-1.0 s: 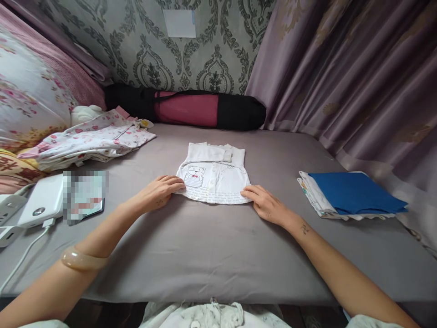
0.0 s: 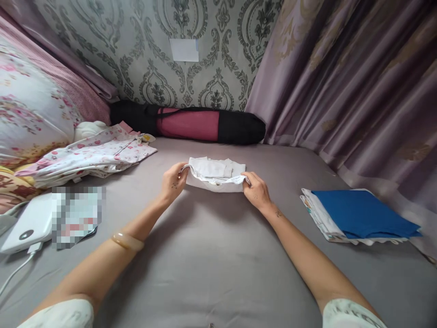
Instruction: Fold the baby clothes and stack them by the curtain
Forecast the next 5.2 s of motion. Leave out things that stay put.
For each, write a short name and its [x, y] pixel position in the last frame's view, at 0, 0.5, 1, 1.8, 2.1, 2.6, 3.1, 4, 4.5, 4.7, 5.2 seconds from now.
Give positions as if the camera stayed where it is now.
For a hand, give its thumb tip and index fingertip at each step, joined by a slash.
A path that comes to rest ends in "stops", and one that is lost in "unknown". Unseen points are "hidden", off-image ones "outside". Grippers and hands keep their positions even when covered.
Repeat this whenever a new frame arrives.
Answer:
left hand: [189, 168]/[190, 168] [192, 157]/[194, 156] [191, 161]/[188, 162] [187, 166]/[182, 172] [189, 179]/[183, 180] [185, 177]/[180, 180] [202, 167]/[203, 164] [214, 168]/[211, 161] [202, 169]/[198, 161] stops
right hand: [246, 181]/[239, 175] [244, 169]/[239, 163] [244, 168]/[244, 164] [251, 171]/[248, 177] [245, 187]/[245, 187] [253, 186]/[251, 187] [236, 170]/[231, 166] [221, 169]/[224, 162] [235, 171]/[237, 165] stops

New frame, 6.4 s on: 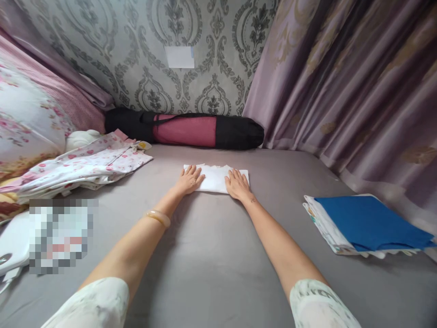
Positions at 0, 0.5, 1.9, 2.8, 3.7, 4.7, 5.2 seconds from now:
left hand: [203, 176]/[201, 170] [213, 178]/[212, 172] [195, 176]/[196, 177] [188, 172]/[191, 170] [184, 169]/[187, 165] [214, 179]/[212, 172] [204, 174]/[200, 168]
right hand: [226, 178]/[229, 172] [220, 177]/[221, 171] [204, 176]/[208, 168] [193, 173]/[197, 167] [192, 171]/[196, 162] [221, 178]/[222, 172] [233, 177]/[235, 171]

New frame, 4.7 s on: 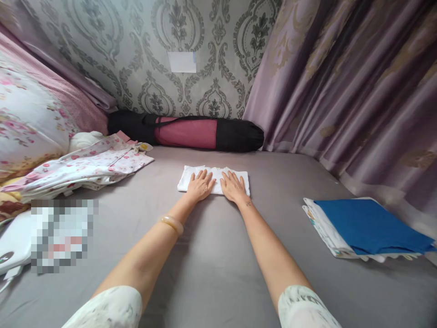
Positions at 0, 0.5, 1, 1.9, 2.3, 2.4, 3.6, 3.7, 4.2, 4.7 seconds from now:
white baby shirt: [215, 180] [215, 180] [215, 180] [217, 179] [222, 163] [221, 162] [209, 213] stops
left hand: [214, 180]/[212, 174] [204, 176]/[201, 170] [199, 171]/[198, 170] [194, 167]/[196, 167] [188, 155]/[190, 153] [185, 159]/[187, 157] [206, 202]/[208, 190] [207, 202]/[208, 191] [207, 201]/[208, 191] [209, 202]/[211, 193]
right hand: [221, 180]/[222, 173] [232, 179]/[235, 173] [236, 178]/[234, 173] [240, 173]/[238, 171] [250, 160]/[247, 157] [251, 165]/[248, 162] [210, 203]/[210, 189] stops

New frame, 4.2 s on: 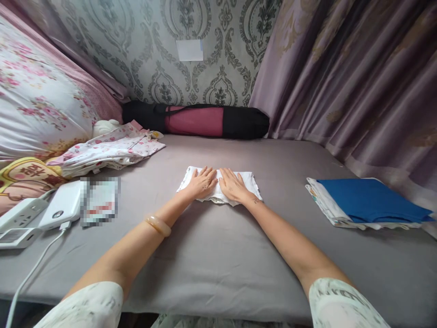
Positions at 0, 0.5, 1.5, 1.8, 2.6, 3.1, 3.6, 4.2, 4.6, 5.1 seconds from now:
left hand: [216, 179]/[217, 171] [218, 179]/[220, 173] [206, 180]/[204, 172] [197, 179]/[196, 171] [195, 181]/[197, 172] [194, 181]/[195, 172] [189, 176]/[193, 170] [182, 169]/[185, 166] [182, 169]/[186, 167] [211, 181]/[214, 174]
right hand: [221, 179]/[220, 170] [222, 180]/[221, 172] [233, 181]/[235, 174] [241, 183]/[244, 174] [217, 183]/[221, 172] [204, 179]/[208, 171] [197, 179]/[201, 170] [184, 179]/[188, 168] [185, 177]/[187, 167] [216, 181]/[216, 172]

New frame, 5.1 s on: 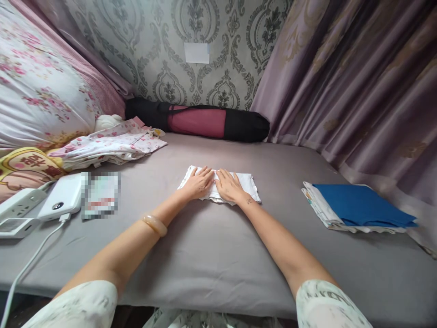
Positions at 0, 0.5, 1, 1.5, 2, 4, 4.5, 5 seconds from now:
white baby shirt: [219, 185] [219, 185] [219, 185] [219, 185] [221, 186] [352, 187] [373, 196] [355, 200]
left hand: [212, 180]/[215, 174] [213, 181]/[213, 173] [206, 182]/[206, 172] [200, 182]/[199, 173] [192, 177]/[184, 180] [312, 178]/[303, 176] [341, 192]/[331, 186] [332, 201]/[317, 192]
right hand: [216, 180]/[216, 172] [220, 181]/[223, 172] [231, 182]/[234, 173] [237, 185]/[239, 176] [254, 185]/[256, 191] unknown

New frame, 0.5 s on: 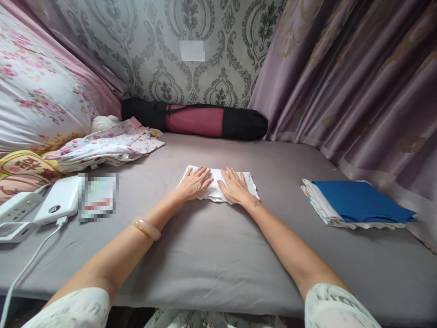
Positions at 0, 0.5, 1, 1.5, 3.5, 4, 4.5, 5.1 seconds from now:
white baby shirt: [218, 184] [218, 184] [218, 184] [220, 186] [373, 185] [390, 192] [374, 196] [373, 196]
left hand: [211, 180]/[212, 172] [205, 181]/[205, 171] [199, 182]/[198, 172] [190, 176]/[183, 180] [310, 175]/[302, 173] [340, 188]/[330, 182] [331, 197]/[316, 189] [333, 200]/[327, 196]
right hand: [219, 181]/[221, 170] [229, 181]/[233, 171] [236, 184]/[238, 175] [253, 183]/[255, 190] unknown

